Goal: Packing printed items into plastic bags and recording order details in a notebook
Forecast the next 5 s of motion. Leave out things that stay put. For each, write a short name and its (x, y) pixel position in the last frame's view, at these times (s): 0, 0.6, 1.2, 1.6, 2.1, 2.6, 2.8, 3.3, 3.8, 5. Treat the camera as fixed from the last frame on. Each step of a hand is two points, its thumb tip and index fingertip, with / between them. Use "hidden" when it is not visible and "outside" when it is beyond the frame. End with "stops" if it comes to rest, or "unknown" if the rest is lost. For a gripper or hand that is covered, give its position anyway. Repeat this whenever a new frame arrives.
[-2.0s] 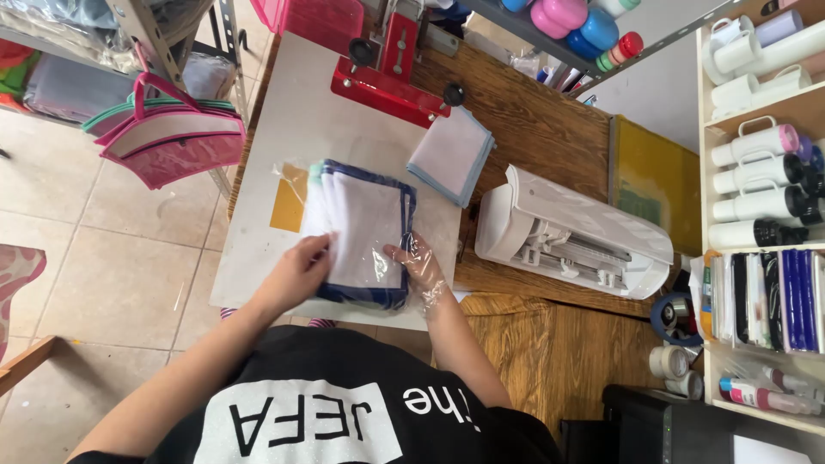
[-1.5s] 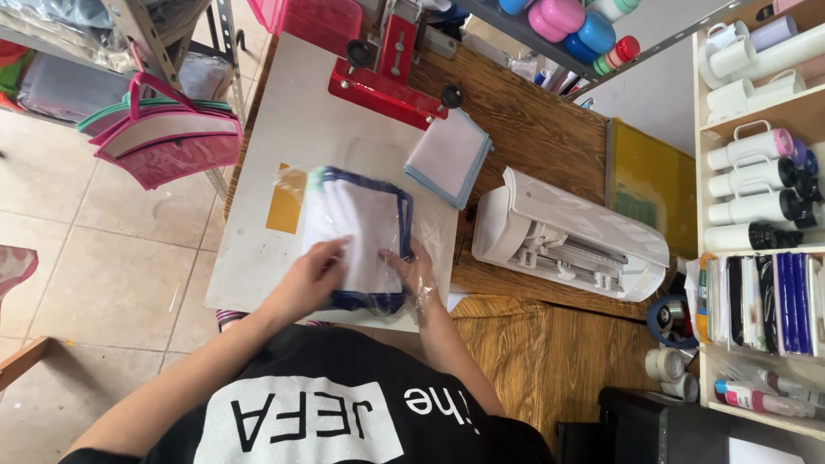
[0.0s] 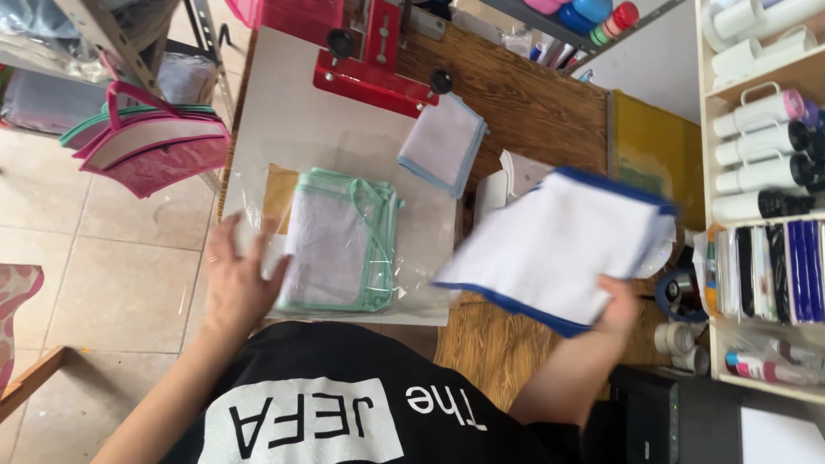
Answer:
stack of white cloth items with dark blue trim: (557, 251) (350, 215) (342, 224) (332, 229) (344, 226) (343, 227) stops
clear plastic bag with mint-trimmed cloths: (338, 242) (317, 291) stops
left hand: (287, 255)/(273, 219) (305, 236)/(298, 218) (295, 240)/(296, 231) (270, 235)/(269, 224) (269, 238)/(257, 216) (279, 246)/(230, 200) (294, 244)/(295, 234) (298, 253)/(286, 218) (287, 242)/(288, 222) (326, 260)/(336, 249)
right hand: (584, 272)/(593, 261) (289, 294)/(301, 246) (292, 265)/(324, 208) (360, 224)/(367, 213) (428, 199)/(426, 188) (438, 217)/(451, 199) (367, 255)/(374, 225) (305, 273)/(322, 236) (386, 223)/(385, 222) (324, 245)/(341, 218)

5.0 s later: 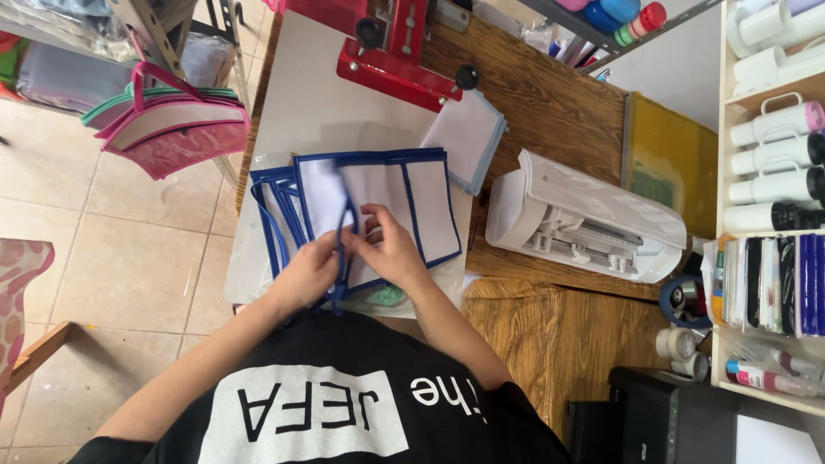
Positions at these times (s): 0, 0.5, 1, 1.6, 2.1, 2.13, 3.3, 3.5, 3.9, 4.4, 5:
stack of white cloth items with dark blue trim: (357, 222) (374, 218) (357, 218) (355, 219) (356, 223) (356, 224) (368, 220) stops
left hand: (345, 253)/(354, 242) (320, 239)/(297, 200) (379, 282)/(385, 236) (342, 242)/(325, 214) (343, 254)/(353, 228) (337, 249)/(338, 221) (315, 236)/(300, 212) (316, 238)/(284, 206) (315, 230)/(283, 199) (402, 276)/(382, 220) (375, 221)/(360, 218)
right hand: (344, 237)/(361, 211) (453, 203)/(459, 211) (370, 222)/(380, 205) (379, 221)/(381, 210) (373, 222)/(378, 216) (375, 220)/(381, 215) (400, 206)/(412, 190) (431, 200)/(440, 197) (430, 202)/(437, 201) (422, 205)/(429, 204) (411, 207)/(420, 209)

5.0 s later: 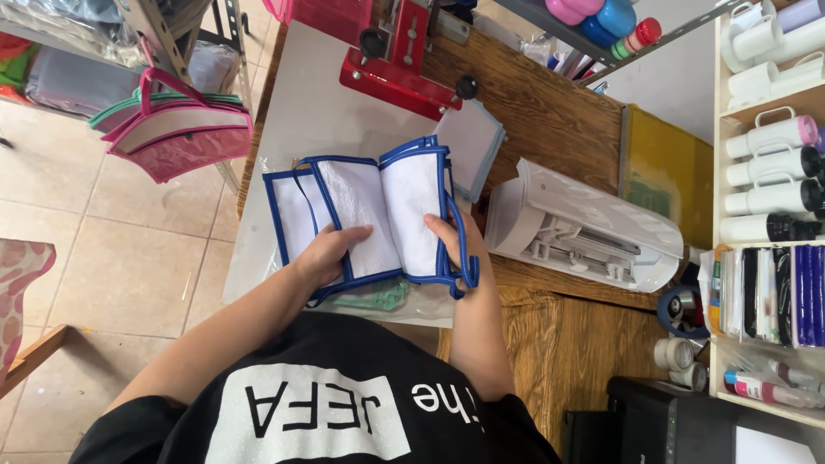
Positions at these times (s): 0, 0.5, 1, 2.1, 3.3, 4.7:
stack of white cloth items with dark blue trim: (371, 219) (371, 223) (387, 225) (366, 225) (363, 223) (363, 216)
left hand: (375, 226)/(359, 223) (384, 235)/(375, 225) (449, 225)/(433, 220) (327, 217)/(335, 233) (292, 179)/(271, 136) (349, 224)/(339, 189)
right hand: (410, 212)/(418, 214) (393, 218)/(404, 201) (413, 224)/(417, 195) (345, 234)/(351, 203) (396, 197)/(378, 189) (436, 196)/(425, 187)

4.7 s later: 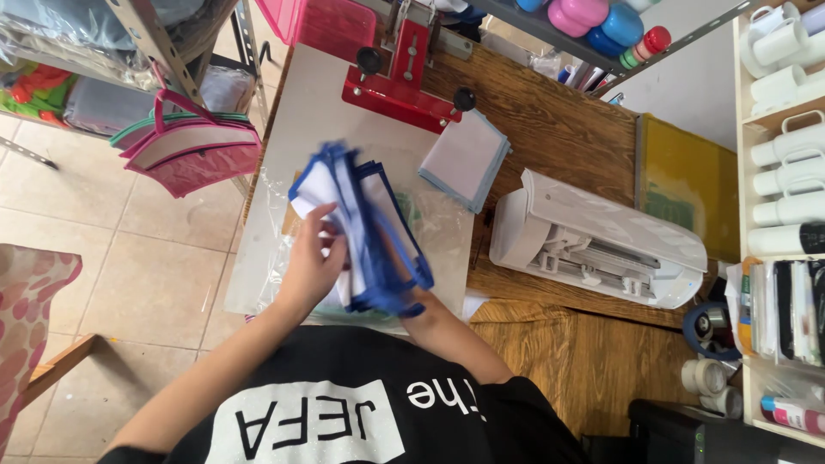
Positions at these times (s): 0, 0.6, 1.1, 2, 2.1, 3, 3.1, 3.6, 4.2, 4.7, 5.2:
stack of white cloth items with dark blue trim: (361, 232) (387, 230) (375, 238) (438, 276) (455, 283) (562, 329) (556, 328) (499, 290) (496, 268) (493, 286) (464, 291)
clear plastic bag with mint-trimmed cloths: (329, 290) (329, 290) (329, 290) (329, 290) (329, 290) (364, 253) (366, 256) (393, 268) (389, 265) (390, 266) (369, 262)
left hand: (342, 240)/(333, 206) (361, 254)/(368, 224) (344, 252)/(315, 227) (419, 285)/(385, 236) (435, 292)/(407, 236) (438, 289)/(463, 274) (431, 289)/(443, 288) (441, 330)/(471, 284) (436, 329)/(465, 272) (470, 299)/(471, 257) (434, 233)/(446, 220)
right hand: (436, 213)/(425, 203) (465, 206)/(473, 189) (375, 235)/(394, 193) (406, 266)/(419, 247) (415, 269)/(431, 255) (522, 313)/(551, 308) (519, 314)/(543, 306) (471, 272)/(478, 256) (480, 244)/(485, 251) (444, 275)/(466, 260) (436, 290)/(459, 274)

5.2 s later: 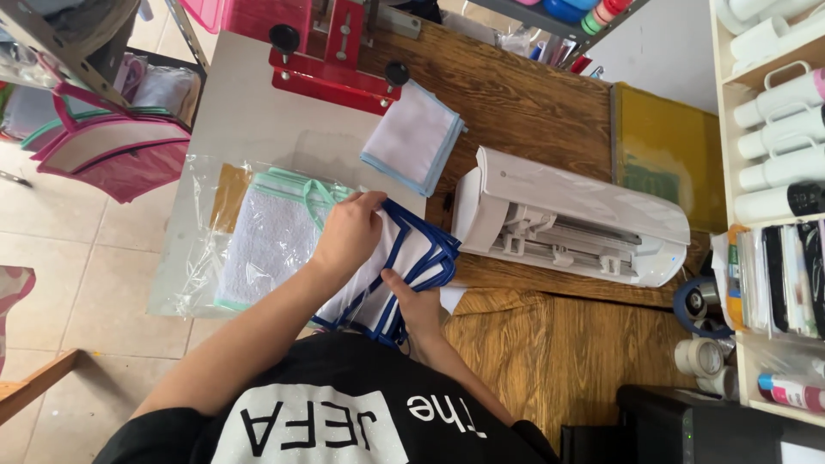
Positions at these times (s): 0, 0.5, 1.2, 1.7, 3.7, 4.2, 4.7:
stack of white cloth items with dark blue trim: (389, 271) (352, 257) (292, 235) (248, 209) (89, 236) hidden hidden
clear plastic bag with mint-trimmed cloths: (284, 245) (282, 248) (280, 243) (246, 216) (95, 263) hidden hidden
left hand: (373, 214)/(385, 200) (416, 251)/(435, 235) (396, 322)/(393, 307) (380, 305)/(399, 282) outside outside outside
right hand: (379, 275)/(409, 258) (369, 255)/(382, 238) (327, 265)/(347, 253) (286, 245)/(322, 226) unknown

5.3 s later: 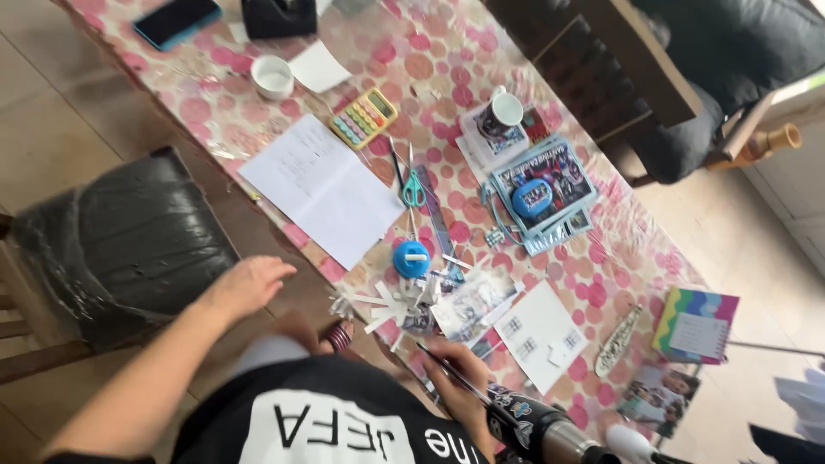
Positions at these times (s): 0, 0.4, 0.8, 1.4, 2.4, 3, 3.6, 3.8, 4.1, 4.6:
black ballpoint pen: (458, 378) (428, 362) (353, 344) (233, 249) (285, 174) (289, 177) (291, 180) stops
open white notebook: (322, 189) (322, 189) (325, 185) (319, 182) (319, 169) stops
left hand: (279, 286)/(295, 271) (249, 198)/(278, 213) (244, 188)/(265, 197) (243, 187)/(260, 189) (244, 183)/(261, 188) stops
right hand: (427, 366)/(434, 356) (398, 328)/(400, 327) (345, 319)/(350, 317) (253, 213)/(251, 218) (272, 158)/(270, 158) (275, 161)/(274, 161) (278, 164)/(277, 163) stops

